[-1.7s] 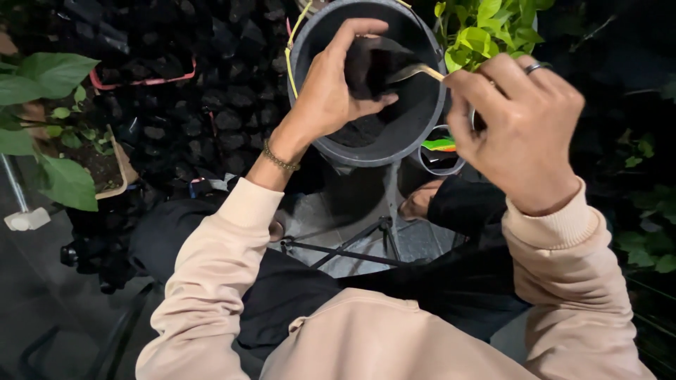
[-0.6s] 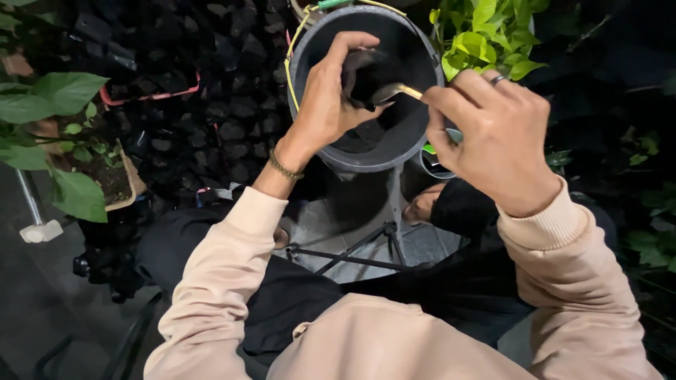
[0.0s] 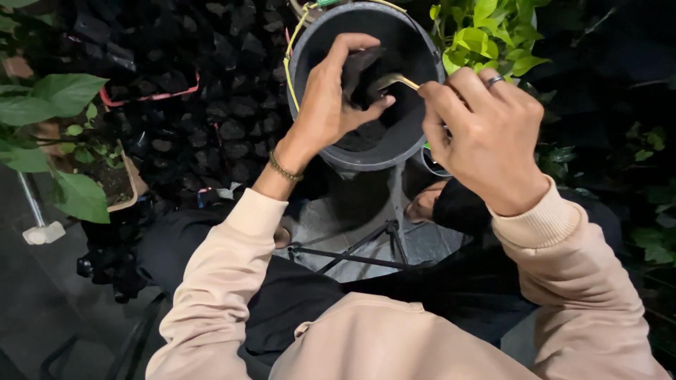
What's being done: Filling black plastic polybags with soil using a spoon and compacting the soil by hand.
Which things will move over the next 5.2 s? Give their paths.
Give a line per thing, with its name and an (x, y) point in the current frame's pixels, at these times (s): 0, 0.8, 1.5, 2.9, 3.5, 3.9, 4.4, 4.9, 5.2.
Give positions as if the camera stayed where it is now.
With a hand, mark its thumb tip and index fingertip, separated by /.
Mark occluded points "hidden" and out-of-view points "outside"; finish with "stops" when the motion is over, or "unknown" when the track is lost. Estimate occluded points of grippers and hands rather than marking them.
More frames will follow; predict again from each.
small black plastic polybag: (372, 76) (372, 66) (390, 87) (325, 79) (341, 72) (366, 79) (376, 88) (374, 78) (372, 73)
metal spoon with gold handle: (402, 79) (442, 42) (418, 52) hidden (400, 85) (449, 81) (435, 92) (413, 52) (433, 67)
left hand: (392, 100)/(375, 47) (391, 91)/(379, 26) (414, 122)/(396, 55) (346, 92)/(300, 47) (371, 86)/(336, 32) (387, 103)/(371, 54) (383, 114)/(377, 67) (395, 100)/(377, 57) (395, 94)/(377, 48)
right hand: (439, 86)/(429, 94) (438, 72)/(450, 83) (427, 86)/(440, 97) (369, 118)/(380, 109) (414, 88)/(407, 83) (465, 82)/(460, 79) (452, 92)/(442, 86) (450, 71)/(437, 71) (473, 86)/(463, 88)

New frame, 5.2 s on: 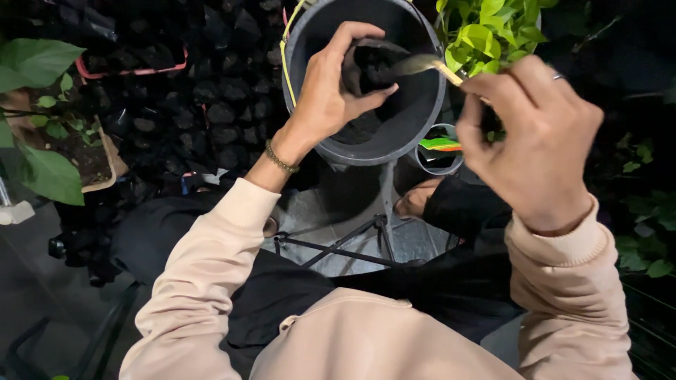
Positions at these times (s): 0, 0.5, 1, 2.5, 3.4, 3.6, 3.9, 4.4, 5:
small black plastic polybag: (372, 66) (371, 67) (375, 71) (374, 75) (367, 68) (370, 72) (365, 69) (389, 97) (390, 99)
metal spoon with gold handle: (437, 65) (426, 68) (421, 51) (411, 71) (419, 71) (410, 65) (415, 61) (421, 48) (418, 50)
left hand: (395, 90)/(380, 40) (395, 86)/(380, 37) (396, 90)/(383, 39) (393, 93)/(384, 45) (393, 91)/(379, 41) (392, 93)/(384, 40) (392, 91)/(381, 37) (404, 123)/(406, 65) (411, 130)/(408, 65)
right hand: (477, 89)/(467, 90) (464, 85)/(454, 93) (457, 82)/(444, 78) (451, 85)/(441, 90) (460, 91)/(447, 98) (454, 86)/(440, 88) (461, 87)/(448, 85) (404, 86)/(416, 83) (418, 76)/(422, 87)

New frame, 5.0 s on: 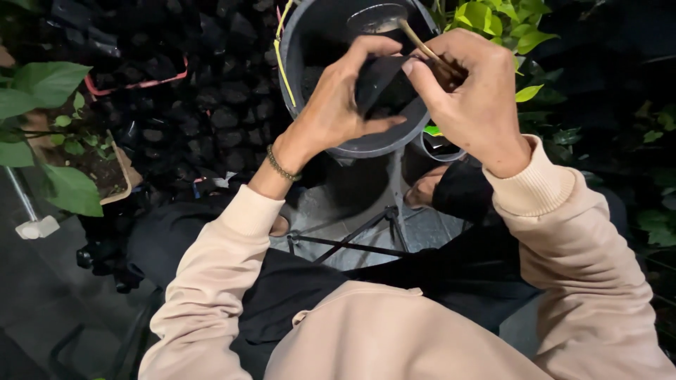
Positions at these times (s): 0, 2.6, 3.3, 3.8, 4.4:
small black plastic polybag: (384, 87) hidden (363, 60) (368, 60) (359, 57)
metal spoon with gold handle: (409, 33) hidden (461, 55) (418, 37) (413, 55)
right hand: (411, 60)/(416, 71) (373, 80)/(370, 76) (481, 58)/(481, 60) (457, 61)/(441, 62) (462, 66)/(443, 79)

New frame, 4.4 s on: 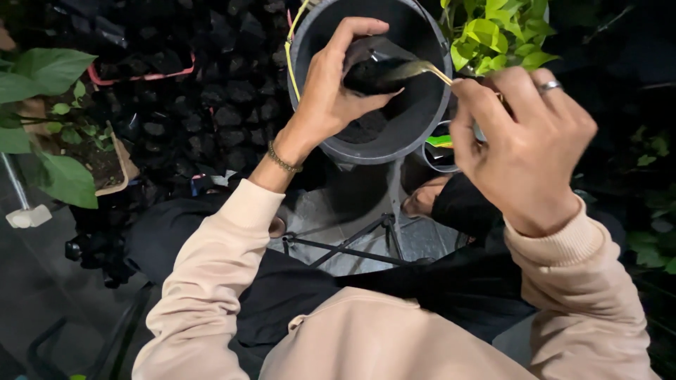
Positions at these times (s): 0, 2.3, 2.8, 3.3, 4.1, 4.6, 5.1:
metal spoon with gold handle: (430, 68) (390, 90) (473, 72) (426, 50) (426, 76) (433, 71) (484, 30)
right hand: (477, 82)/(457, 93) (409, 92)/(399, 90) (505, 74)/(488, 76) (464, 68)/(453, 73) (470, 92)/(454, 104) (478, 86)/(461, 99) (515, 55)/(501, 54)

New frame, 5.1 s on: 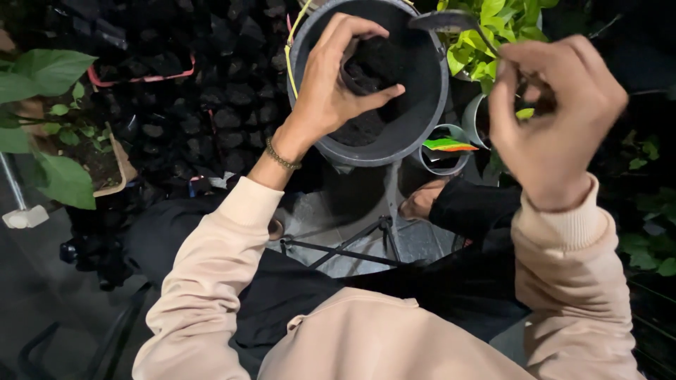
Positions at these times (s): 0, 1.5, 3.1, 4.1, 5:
small black plastic polybag: (371, 66) (410, 95) (272, 141) (256, 113) (251, 121)
left hand: (401, 82)/(385, 40) (431, 118)/(422, 74) unknown
right hand: (511, 59)/(498, 57) (392, 120)/(409, 72) (261, 154)/(268, 133) (258, 124)/(261, 104) (263, 141)/(262, 111)

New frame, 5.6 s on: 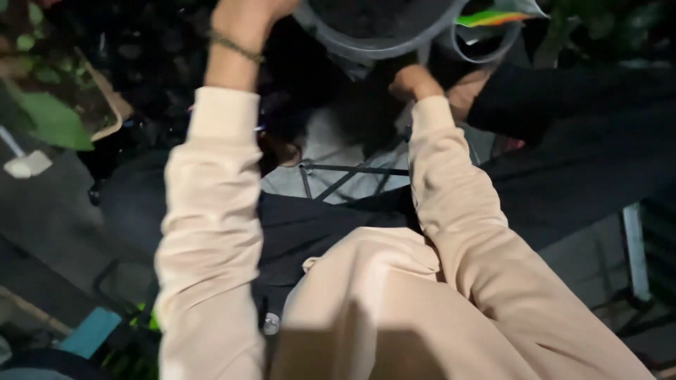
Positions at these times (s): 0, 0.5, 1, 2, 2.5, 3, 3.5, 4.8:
right hand: (390, 94)/(401, 97) (510, 50)/(505, 46) (499, 13)/(487, 13) (495, 49)/(491, 36) (486, 41)/(470, 39) (481, 34)/(470, 32) (486, 40)/(485, 37) (448, 64)/(465, 56)

